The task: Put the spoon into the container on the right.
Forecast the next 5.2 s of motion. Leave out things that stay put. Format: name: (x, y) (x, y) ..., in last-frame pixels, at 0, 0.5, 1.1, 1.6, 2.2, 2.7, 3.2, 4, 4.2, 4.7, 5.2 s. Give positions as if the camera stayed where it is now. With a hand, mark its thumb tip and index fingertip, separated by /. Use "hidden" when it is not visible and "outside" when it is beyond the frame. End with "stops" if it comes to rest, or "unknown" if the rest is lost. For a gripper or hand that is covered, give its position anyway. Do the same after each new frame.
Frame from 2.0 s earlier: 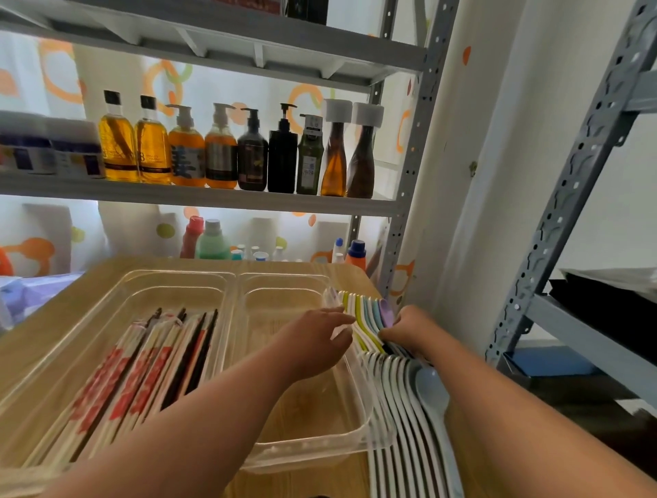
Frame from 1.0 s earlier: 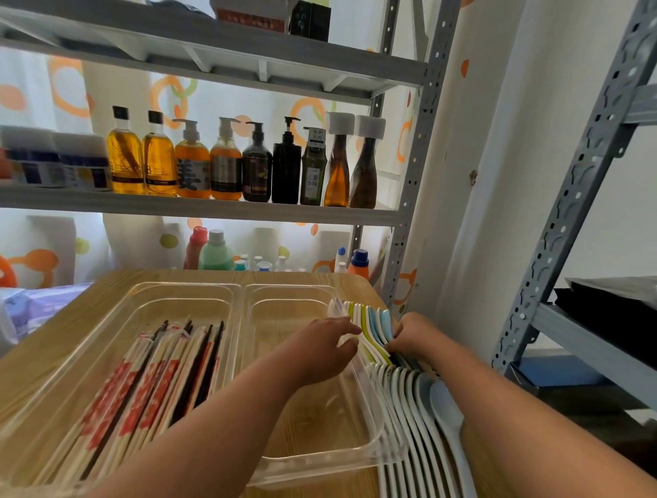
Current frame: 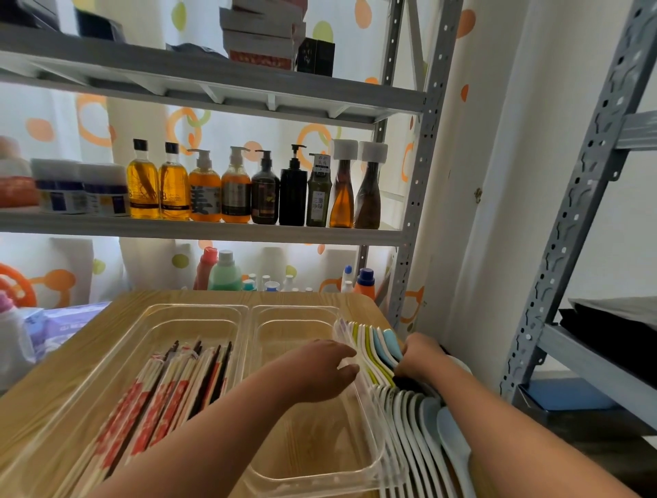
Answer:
bunch of small blue and purple spoons: (391, 349) (390, 345) (391, 345) (390, 344) (369, 307) (282, 349) (271, 370) (276, 375) (277, 374) (273, 375) (275, 370)
left hand: (360, 363)/(358, 344) (343, 358)/(343, 342) (331, 356)/(331, 340) (326, 352)/(326, 338) (302, 327)/(302, 317) (256, 322)/(258, 313) (247, 328)/(252, 323) (269, 364)/(280, 359) (269, 364)/(280, 355) (262, 345)/(270, 335) (260, 347)/(270, 335)
right hand: (395, 370)/(401, 358) (398, 353)/(398, 339) (394, 346)/(400, 347) (396, 358)/(399, 351) (369, 323)/(378, 308) (276, 357)/(285, 350) (257, 354)/(273, 347) (274, 369)/(282, 355) (275, 357)/(287, 341) (272, 326)/(280, 354) (266, 363)/(276, 357)

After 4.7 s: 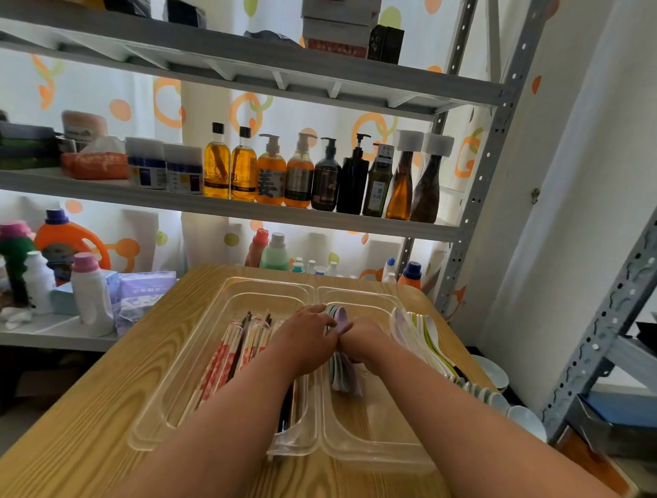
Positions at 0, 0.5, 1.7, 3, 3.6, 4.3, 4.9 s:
bunch of small white, green and black spoons: (436, 348) (436, 348) (436, 348) (435, 342) (433, 341) (433, 333) (410, 292)
left hand: (337, 323)/(341, 315) (336, 325)/(341, 316) (337, 328)/(340, 317) (393, 329)/(395, 322) (391, 331)/(392, 324) (394, 319)/(394, 312) (353, 304)/(342, 296)
right hand: (342, 307)/(344, 334) (333, 340)/(339, 337) (334, 347)/(336, 339) (438, 355)/(445, 337) (429, 352)/(444, 338) (424, 342)/(440, 338) (402, 308)/(421, 299)

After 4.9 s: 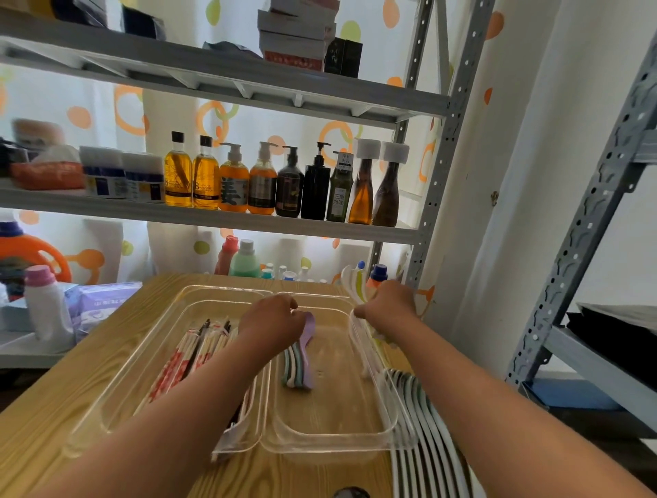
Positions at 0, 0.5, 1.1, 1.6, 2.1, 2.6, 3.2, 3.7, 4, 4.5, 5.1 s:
bunch of small white, green and black spoons: (358, 293) (321, 341) (310, 353) (312, 351) (312, 356) (316, 361) stops
bunch of small white and lime spoons: (372, 334) (372, 334) (372, 334) (372, 334) (372, 334) (372, 334) (378, 334) (375, 332) (377, 332) (377, 329) (377, 287)
left hand: (304, 307)/(296, 299) (284, 322)/(285, 307) (284, 321)/(283, 305) (284, 321)/(282, 304) (286, 324)/(282, 312) (293, 329)/(282, 329) (330, 308)/(323, 299) (316, 321)/(311, 305) (315, 325)/(310, 309) (314, 320)/(310, 306) (304, 315)/(309, 301)
right hand: (352, 308)/(370, 299) (325, 341)/(329, 332) (312, 350)/(312, 356) (316, 343)/(311, 343) (324, 352)/(304, 348) (328, 335)/(314, 330) (376, 341)/(382, 344) (363, 349)/(374, 350) (367, 328)/(380, 340) (371, 328)/(381, 337) (363, 305)/(377, 307)

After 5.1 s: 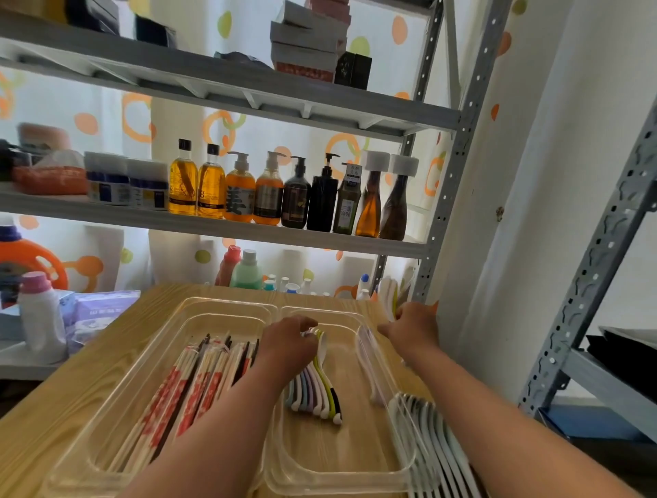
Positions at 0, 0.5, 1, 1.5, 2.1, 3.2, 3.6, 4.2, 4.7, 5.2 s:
bunch of small white and lime spoons: (391, 305) (336, 364) (329, 365) (333, 376) (341, 384) stops
bunch of small white and lilac spoons: (370, 359) (370, 359) (370, 359) (370, 359) (370, 359) (391, 345) (378, 322) (344, 366) stops
left hand: (312, 332)/(318, 317) (309, 335)/(317, 316) (311, 332)/(318, 316) (312, 336)/(319, 319) (332, 332)/(334, 319) (346, 335)/(345, 322) (331, 330)/(324, 312) (310, 335)/(308, 319) (310, 339)/(310, 325) (312, 341)/(310, 326)
right hand: (375, 323)/(389, 325) (329, 360)/(337, 351) (330, 369)/(331, 371) (339, 360)/(335, 364) (397, 328)/(396, 331) (385, 327)/(397, 361) (373, 333)/(376, 337) (351, 364)/(349, 358) (348, 376)/(344, 335) (349, 369)/(337, 351)

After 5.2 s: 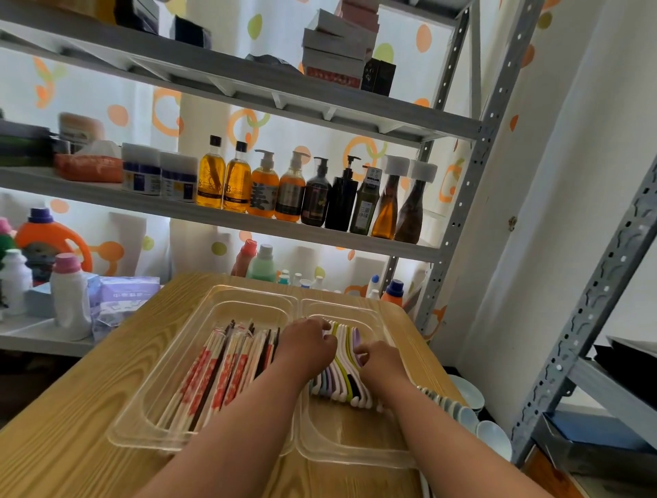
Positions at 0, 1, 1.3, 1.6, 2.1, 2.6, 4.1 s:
bunch of long pale blue spoons: (490, 436) (490, 436) outside outside outside outside (365, 355)
left hand: (333, 331)/(330, 318) (438, 389)/(436, 369) (449, 435)/(443, 410) (442, 443)/(440, 414) (446, 445)/(445, 419) (441, 434)/(440, 407) (315, 329)/(313, 313)
right hand: (365, 361)/(353, 343) (475, 408)/(476, 412) (482, 479)/(500, 469) (476, 490)/outside (477, 473)/(495, 484) (486, 476)/(494, 492) (340, 341)/(347, 356)

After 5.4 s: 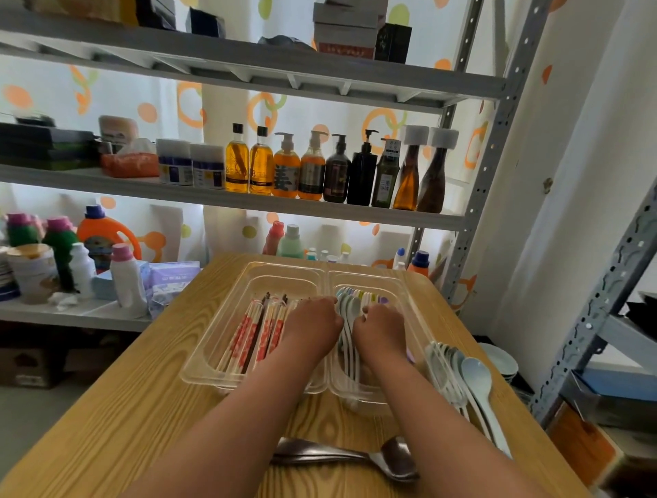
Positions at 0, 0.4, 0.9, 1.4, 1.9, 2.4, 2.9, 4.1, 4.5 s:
bunch of long pale grey-blue spoons: hidden hidden (491, 429) (489, 423) (480, 395) (492, 363) (409, 318) (366, 343) (368, 343)
left hand: (334, 309)/(335, 298) (390, 308)/(391, 299) (454, 355)/(450, 341) (446, 366)/(444, 349) (444, 364)/(444, 348) (443, 348)/(442, 331) (353, 285)/(349, 273) (336, 307)/(337, 295) (341, 308)/(344, 289)
right hand: (367, 309)/(363, 309) (421, 298)/(415, 305) (461, 390)/(477, 401) (457, 394)/(485, 404) (462, 386)/(486, 397) (468, 360)/(478, 371) (392, 303)/(398, 309) (369, 329)/(368, 321) (386, 307)/(379, 317)

